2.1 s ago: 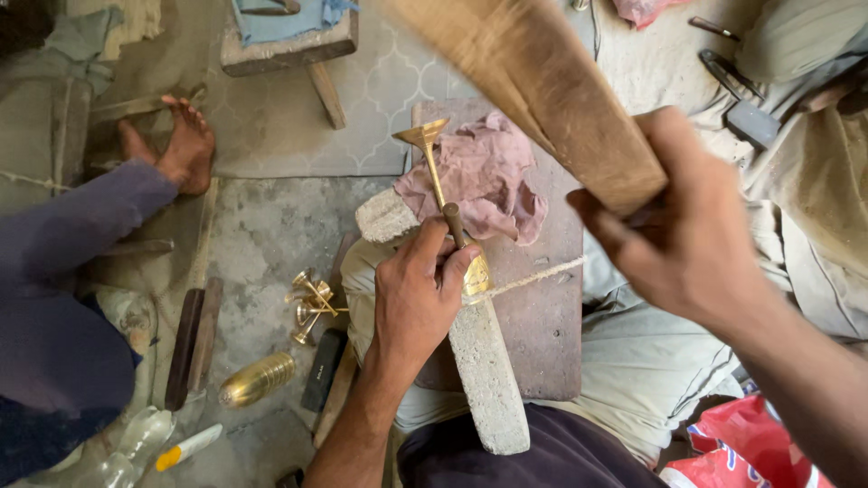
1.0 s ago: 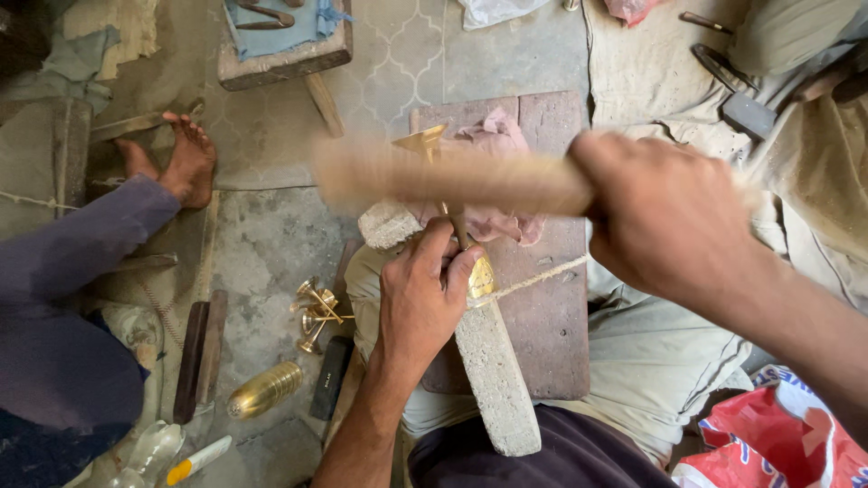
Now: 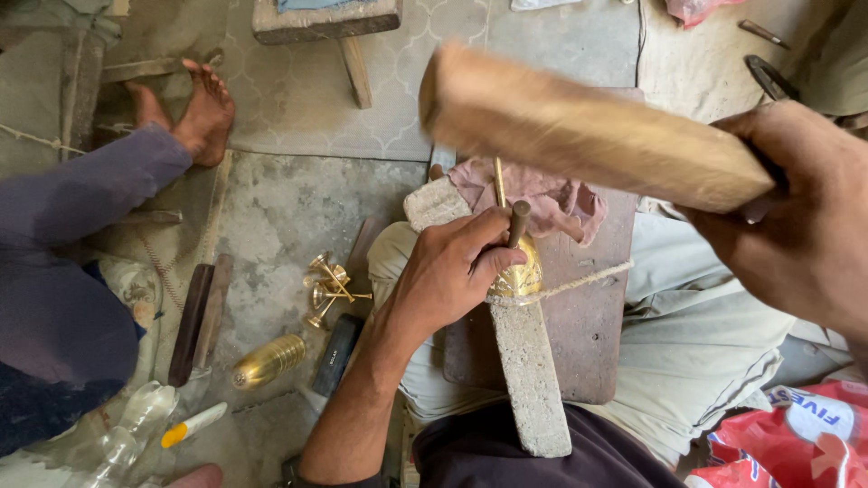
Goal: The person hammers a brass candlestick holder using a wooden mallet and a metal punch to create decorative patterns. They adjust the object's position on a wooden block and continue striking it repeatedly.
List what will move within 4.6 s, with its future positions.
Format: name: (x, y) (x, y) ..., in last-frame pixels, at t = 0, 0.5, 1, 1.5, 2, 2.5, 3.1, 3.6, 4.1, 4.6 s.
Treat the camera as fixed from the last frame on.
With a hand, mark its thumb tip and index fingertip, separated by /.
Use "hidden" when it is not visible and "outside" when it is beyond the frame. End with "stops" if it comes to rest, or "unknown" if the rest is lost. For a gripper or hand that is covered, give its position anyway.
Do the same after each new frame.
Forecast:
wooden mallet: (610, 138) (609, 186) (594, 165) (577, 145) (563, 173) (578, 168) (569, 146) (729, 207) (772, 219) (671, 197)
metal punch: (517, 228) (517, 229) (513, 228) (464, 238) (474, 240) (479, 234) (485, 237) (410, 260) (539, 250) (559, 246)
left hand: (525, 259)/(505, 236) (527, 257)/(511, 237) (524, 260)/(507, 240) (499, 254)/(480, 246) (500, 254)/(483, 251) (505, 254)/(487, 248) (504, 261)/(486, 254) (445, 272)/(428, 256) (549, 272)/(533, 244) (557, 280)/(552, 238)
right hand: (675, 201)/(702, 148) (685, 215)/(684, 182) (694, 239)/(696, 199) (680, 218)/(687, 147) (633, 170)/(610, 136) (670, 181)/(646, 134) (692, 205)/(678, 144) (692, 316)/(716, 288) (702, 324)/(732, 299) (689, 289)/(721, 251)

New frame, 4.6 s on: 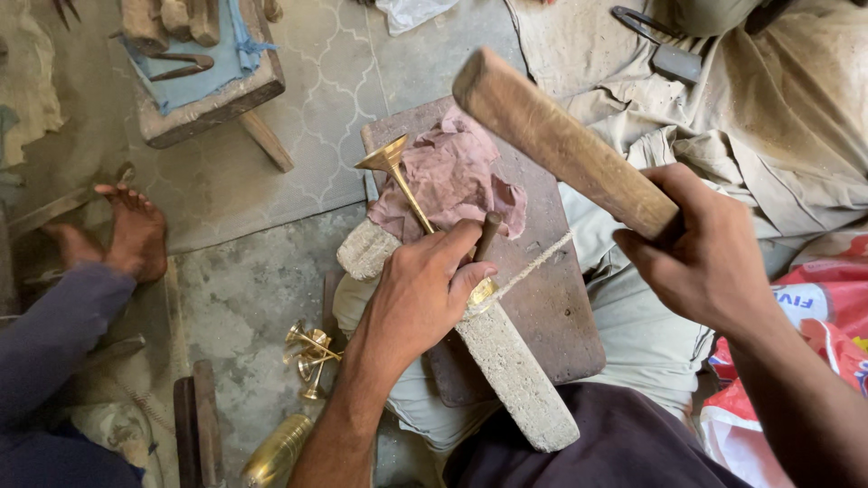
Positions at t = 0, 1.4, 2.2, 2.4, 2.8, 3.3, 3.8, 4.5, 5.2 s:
wooden mallet: (576, 152) (539, 189) (507, 194) (476, 122) (510, 112) (479, 207) (580, 355) stops
metal punch: (486, 239) (471, 243) (461, 245) (459, 237) (458, 234) (464, 251) (401, 287) (424, 250) (416, 242)
long stone bar: (517, 375) (517, 375) (517, 375) (517, 375) (517, 375) (517, 375) (517, 375) (494, 353) (493, 360)
left hand: (495, 272)/(477, 232) (484, 262)/(461, 236) (479, 265)/(451, 240) (475, 267)/(450, 239) (473, 261)/(449, 234) (477, 267)/(454, 243) (424, 307)/(406, 285) (450, 267)/(419, 248) (451, 263)/(410, 246)
right hand: (621, 235)/(638, 189) (635, 210)/(625, 177) (621, 194)/(611, 167) (611, 187)/(605, 150) (597, 189)/(601, 134) (616, 192)/(616, 158) (603, 333)/(636, 279) (496, 436)/(518, 318) (511, 436)/(522, 327)

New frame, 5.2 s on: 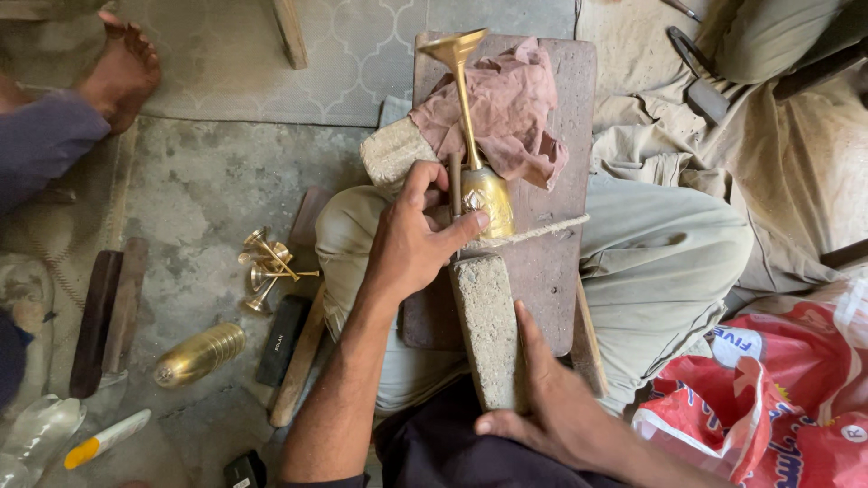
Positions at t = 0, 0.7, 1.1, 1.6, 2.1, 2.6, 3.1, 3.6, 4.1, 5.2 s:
wooden mallet: (587, 339) (587, 339) (587, 339) (589, 332) (589, 327) (752, 166) (713, 100) (676, 129) (650, 134) (611, 150)
metal punch: (456, 187) (406, 172) (434, 58) (442, 52) (416, 188) (489, 206) (496, 206) (494, 203) (485, 203) (484, 205)
long stone bar: (491, 329) (499, 347) stops
pink cloth: (498, 114) (498, 114) (510, 110) (518, 135) (520, 115) stops
left hand: (486, 219)/(446, 189) (421, 187)/(409, 177) (439, 81)/(426, 85) (445, 77)/(433, 80) (448, 207)/(431, 191) (503, 230)/(492, 195) (500, 237)/(489, 195) (501, 233)/(485, 199) (500, 228)/(484, 196) (500, 229)/(482, 206)
right hand: (489, 408)/(528, 305) (476, 204)/(483, 189) (459, 242)/(485, 206) (488, 245)/(519, 218) (580, 291)/(588, 258) (675, 242)/(716, 215) (726, 178)/(718, 130) (710, 194)/(699, 152) (727, 188)/(728, 135) (688, 166)/(686, 112)

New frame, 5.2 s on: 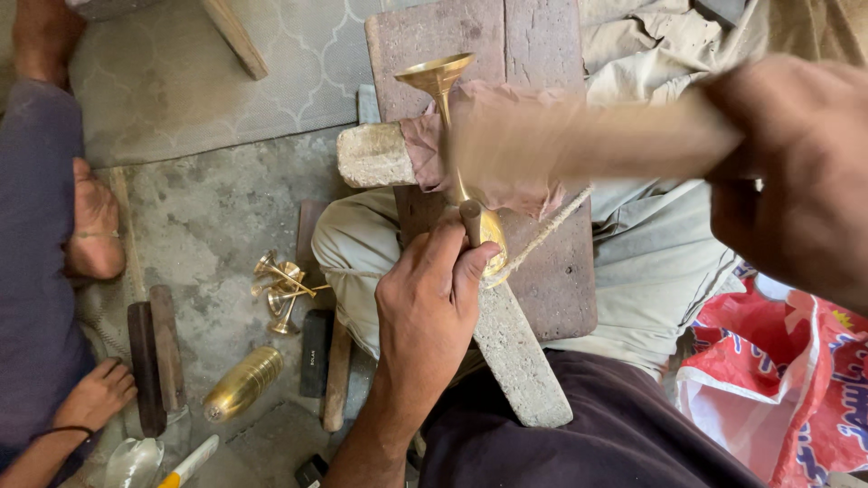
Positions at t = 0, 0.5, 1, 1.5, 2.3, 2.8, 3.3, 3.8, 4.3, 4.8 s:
wooden mallet: (610, 138) (634, 104) (588, 152) (602, 157) (578, 101) (597, 121) (584, 135) (618, 146) (616, 68) (820, 107)
metal punch: (472, 225) (464, 222) (467, 231) (464, 235) (449, 227) (445, 230) (449, 234) (451, 244) (445, 227) (327, 281)
left hand: (495, 248)/(470, 226) (489, 244)/(465, 220) (489, 244)/(462, 230) (485, 243)/(454, 237) (480, 246)/(454, 234) (474, 249)/(447, 225) (469, 246)/(443, 222) (472, 250)/(445, 220) (469, 245)/(441, 222) (383, 273)/(364, 269)
right hand: (706, 148)/(699, 84) (735, 142)/(705, 87) (709, 120)/(677, 67) (738, 143)/(686, 89) (693, 139)/(660, 74) (717, 137)/(669, 74) (717, 113)/(662, 63) (712, 116)/(680, 75) (675, 132)/(672, 88) (725, 224)/(753, 195)

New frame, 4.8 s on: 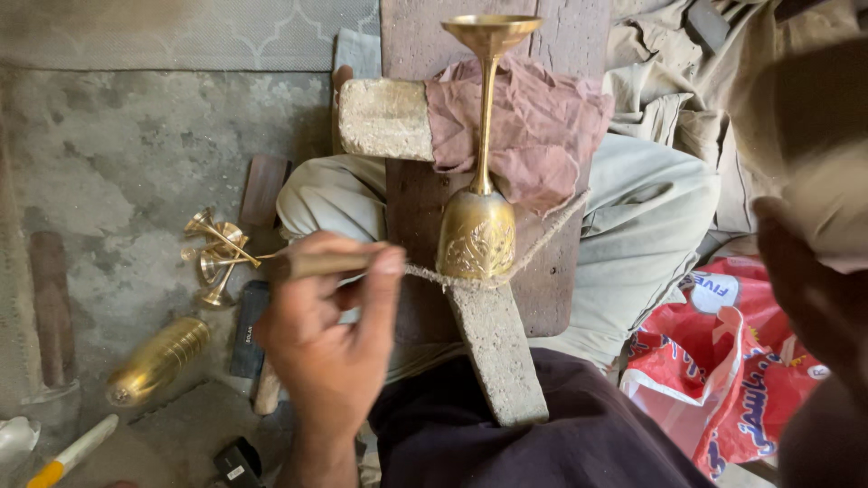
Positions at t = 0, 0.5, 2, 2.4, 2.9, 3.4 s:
wooden mallet: (821, 156) (605, 291) (578, 284) stops
metal punch: (325, 264) (320, 294) (517, 374) (529, 379) (536, 371) (555, 374)
left hand: (395, 262)/(370, 255) (361, 299)/(339, 287) (515, 395)/(497, 355) (533, 380)/(530, 354) (546, 384)/(543, 358) (567, 402)/(576, 376)
right hand: (725, 252)/(752, 228) (597, 340)/(623, 308) (534, 404)/(512, 359) (526, 408)/(524, 369) (530, 398)/(531, 366) (551, 356)/(539, 344)

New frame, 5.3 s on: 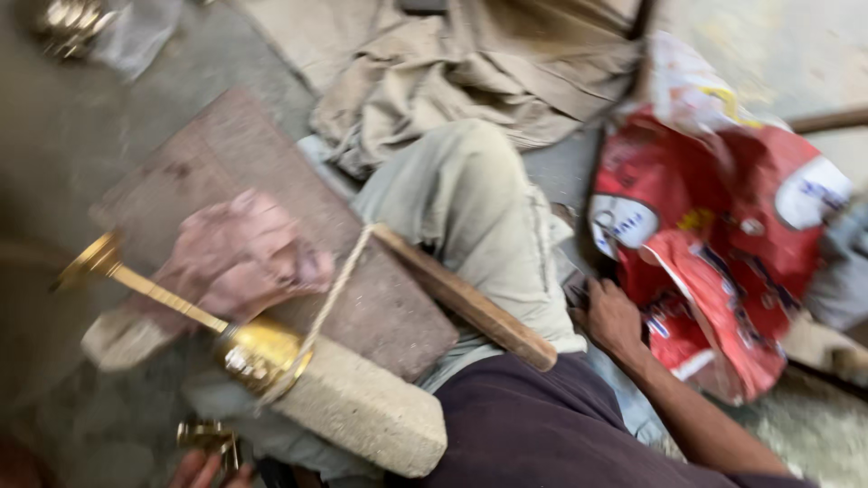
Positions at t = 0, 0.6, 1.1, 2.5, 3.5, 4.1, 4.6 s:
metal punch: hidden (446, 298) hidden (427, 320) (418, 320) (411, 318) hidden
small dark whetstone: hidden (401, 318) (383, 326) (441, 332) (439, 336) (438, 335) (420, 320)
left hand: (223, 461)/(210, 458) (251, 441)/(224, 433) (254, 426)/(228, 421) (479, 393)/(448, 362) (468, 396)/(444, 366) (468, 393)/(447, 369) (465, 390)/(448, 357)
right hand: (569, 309)/(587, 275) (429, 315)/(425, 294) (383, 353)/(380, 289) (452, 333)/(419, 318) (434, 318)/(409, 312) (428, 316)/(406, 311) (422, 314)/(404, 310)

